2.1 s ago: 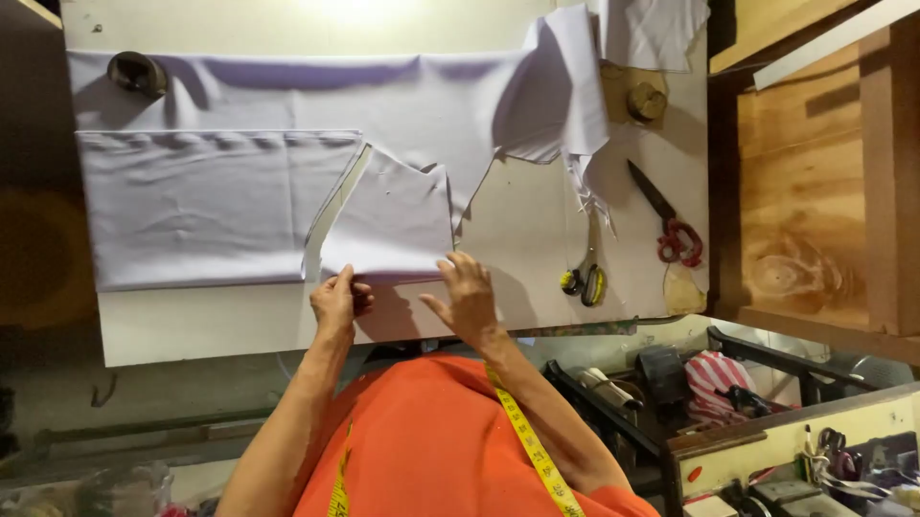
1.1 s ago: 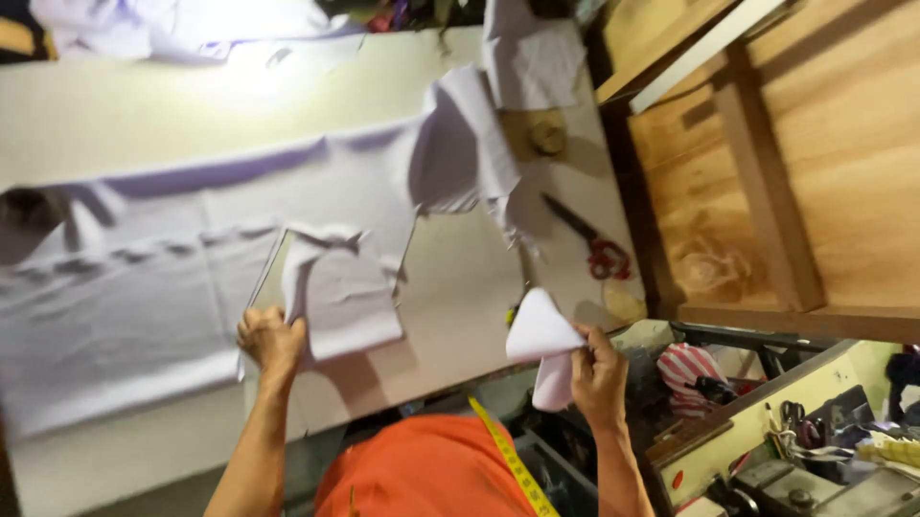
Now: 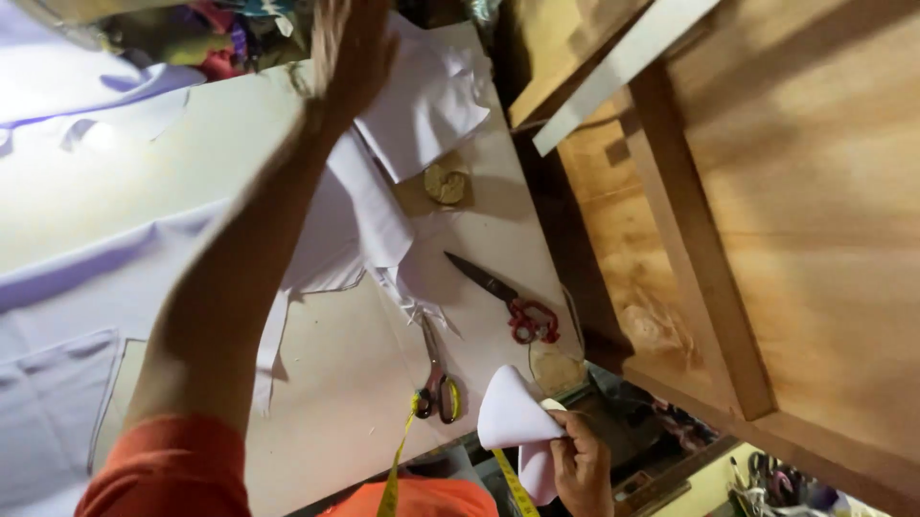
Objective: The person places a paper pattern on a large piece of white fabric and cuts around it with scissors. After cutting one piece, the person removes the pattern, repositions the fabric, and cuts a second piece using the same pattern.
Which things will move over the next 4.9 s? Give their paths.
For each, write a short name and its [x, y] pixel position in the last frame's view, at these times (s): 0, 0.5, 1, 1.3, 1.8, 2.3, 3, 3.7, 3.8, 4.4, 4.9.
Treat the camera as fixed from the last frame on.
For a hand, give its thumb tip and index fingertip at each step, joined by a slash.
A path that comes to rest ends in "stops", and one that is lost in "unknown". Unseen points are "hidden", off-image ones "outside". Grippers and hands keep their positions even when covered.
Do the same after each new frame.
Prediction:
small white fabric pattern piece: [517, 422] [385, 410] outside outside outside [179, 509] outside [87, 469] [87, 469] [154, 438] [281, 377]
large white fabric sheet: [122, 294] [122, 294] [122, 294] [122, 294] [122, 294] [99, 340] [87, 344] outside outside [17, 366] [97, 327]
round metal fabric weight: outside outside outside outside outside outside outside outside outside outside [2, 271]
right hand: [561, 438]/[548, 414] [413, 414]/[405, 401] outside outside [120, 489]/[129, 486] outside/[117, 500] outside [41, 391]/[39, 352] [43, 390]/[40, 349] [88, 365]/[89, 322] [204, 313]/[208, 268]

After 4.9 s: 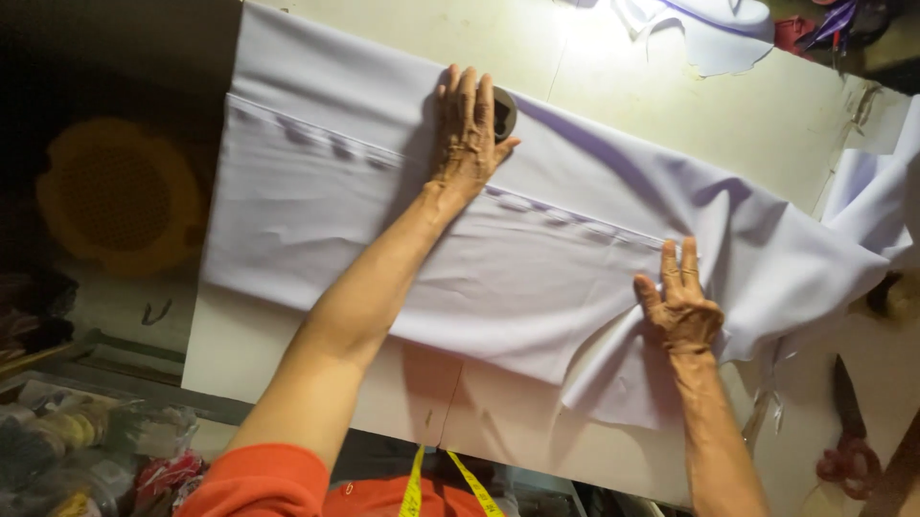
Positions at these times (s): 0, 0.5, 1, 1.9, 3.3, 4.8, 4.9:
small white fabric pattern piece: [632, 371] [633, 375] [633, 375] [576, 365] [492, 371] [499, 295] [503, 283]
large white fabric sheet: [525, 218] [493, 205] [507, 210] [519, 262] stops
left hand: [519, 142]/[487, 75] [298, 173]/[265, 128] [364, 256]/[343, 208] outside [387, 323]/[456, 359] [487, 275]/[481, 277] [487, 262]/[480, 266]
right hand: [635, 278]/[668, 241] [637, 268]/[666, 231] [658, 318]/[708, 297] outside [608, 502]/[594, 504] [596, 309]/[588, 321] [601, 299]/[589, 310]

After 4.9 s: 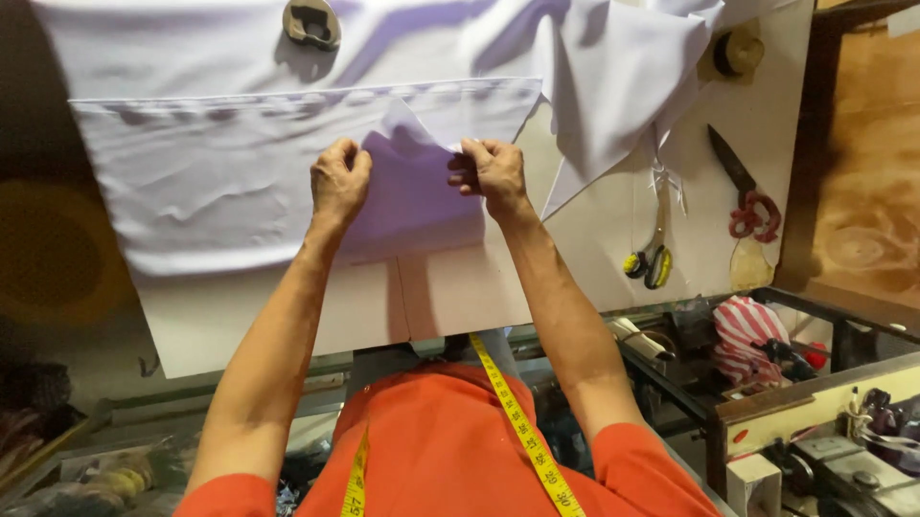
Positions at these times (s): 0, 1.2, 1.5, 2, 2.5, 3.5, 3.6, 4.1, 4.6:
left hand: [363, 154]/[362, 162] [352, 178]/[350, 178] [347, 226]/[341, 227] [356, 241]/[344, 234] [346, 247]/[338, 232] [340, 244]/[333, 233] stops
right hand: [463, 140]/[460, 155] [482, 207]/[491, 204] [470, 242]/[483, 231] [476, 238]/[486, 227] [474, 243]/[482, 231] [469, 246]/[477, 234] [472, 246]/[480, 234] [488, 257]/[487, 253] [473, 249]/[474, 256]

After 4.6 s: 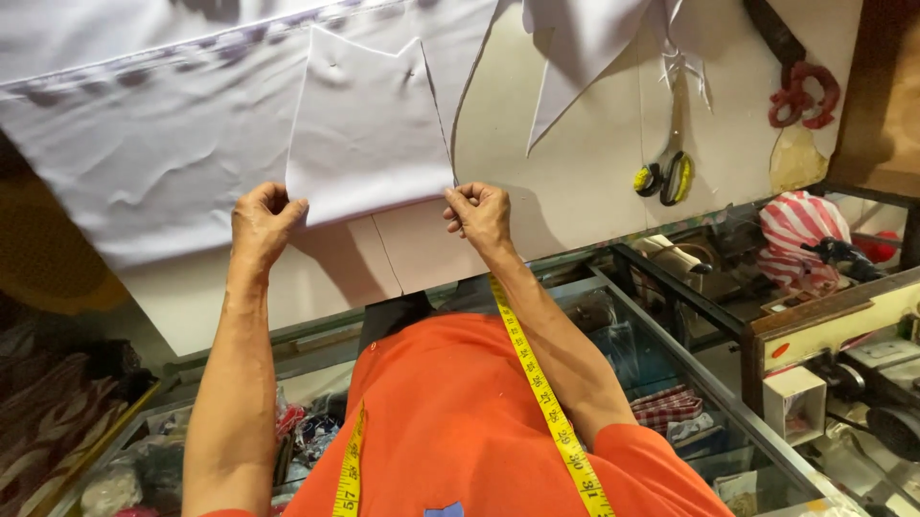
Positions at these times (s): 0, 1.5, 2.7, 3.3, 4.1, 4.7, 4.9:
yellow and black scissors: [670, 158] [671, 149] [340, 279] [333, 282] [395, 281] stops
left hand: [305, 203]/[297, 199] [254, 249]/[262, 254] [281, 225]/[288, 244] [284, 227]/[290, 245] [323, 41]/[302, 29] [313, 36]/[313, 31] [321, 32]/[315, 27]
right hand: [447, 190]/[450, 198] [656, 187]/[687, 164] [341, 307]/[343, 274] [335, 314]/[335, 282] [389, 308]/[397, 271] [397, 300]/[405, 261] [392, 302]/[399, 263]

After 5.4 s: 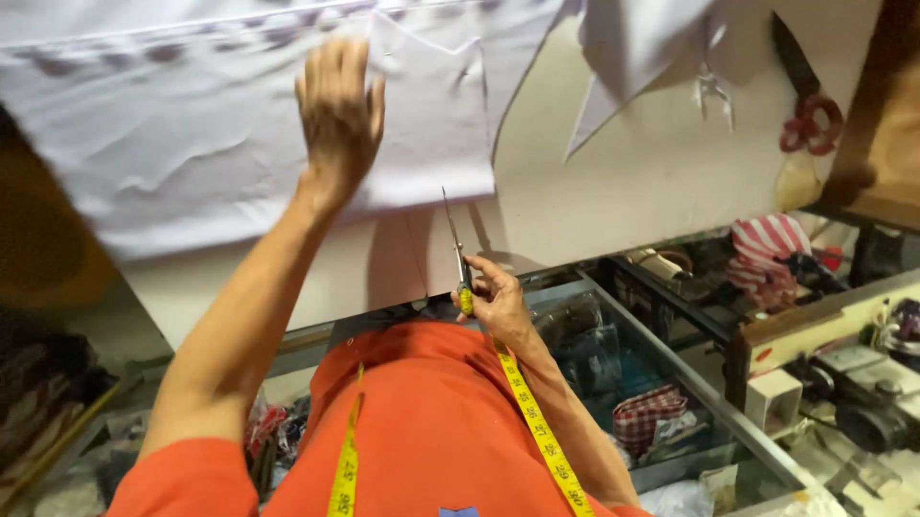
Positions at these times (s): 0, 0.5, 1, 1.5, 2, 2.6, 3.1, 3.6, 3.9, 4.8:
yellow and black scissors: [461, 267] [484, 257] [472, 261] [384, 309] [346, 283] [342, 275] [332, 257] [327, 243] [324, 247] [307, 216]
left hand: [383, 82]/[370, 38] [438, 223]/[441, 180] [393, 248]/[366, 207] [325, 266]/[321, 239] [320, 212]/[320, 230] [320, 216]/[319, 234] [297, 216]/[297, 241] [295, 216]/[299, 249] [289, 216]/[292, 248] [268, 213]/[252, 246]
right hand: [458, 297]/[463, 256] [472, 282]/[485, 254] [460, 289]/[471, 257] [379, 329]/[381, 296] [337, 302]/[342, 275] [332, 293]/[339, 270] [321, 278]/[329, 258] [316, 262]/[325, 247] [305, 263]/[322, 246] [291, 229]/[302, 224]

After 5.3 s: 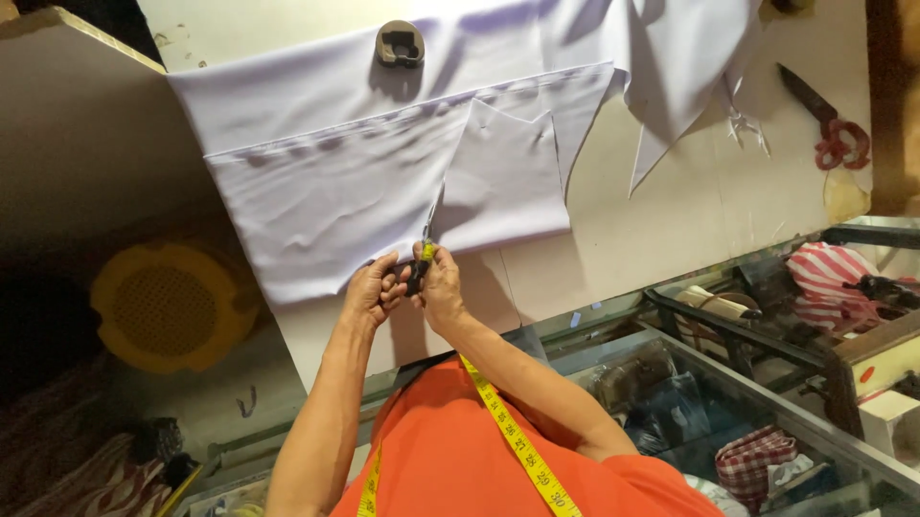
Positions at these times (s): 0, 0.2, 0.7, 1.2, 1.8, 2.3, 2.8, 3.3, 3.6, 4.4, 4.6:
yellow and black scissors: [428, 237] [428, 237] [431, 224] [432, 213] [440, 192] [447, 182] [457, 168] [462, 153] [463, 154] [534, 282] [590, 311]
left hand: [398, 251]/[385, 274] [399, 253]/[387, 275] [404, 250]/[398, 272] [403, 256]/[408, 268] [403, 256]/[394, 279] [403, 259]/[391, 283] [404, 258]/[391, 284] [404, 258]/[393, 285] [404, 258]/[392, 285] [371, 212]/[370, 202] [465, 251]/[460, 223]
right hand: [417, 243]/[417, 252] [417, 246]/[420, 252] [420, 231]/[422, 236] [423, 214]/[423, 224] [429, 197]/[431, 207] [435, 185]/[437, 196] [444, 172]/[447, 184] [450, 157]/[452, 172] [453, 157]/[455, 170] [537, 301]/[525, 279] [592, 326]/[580, 311]

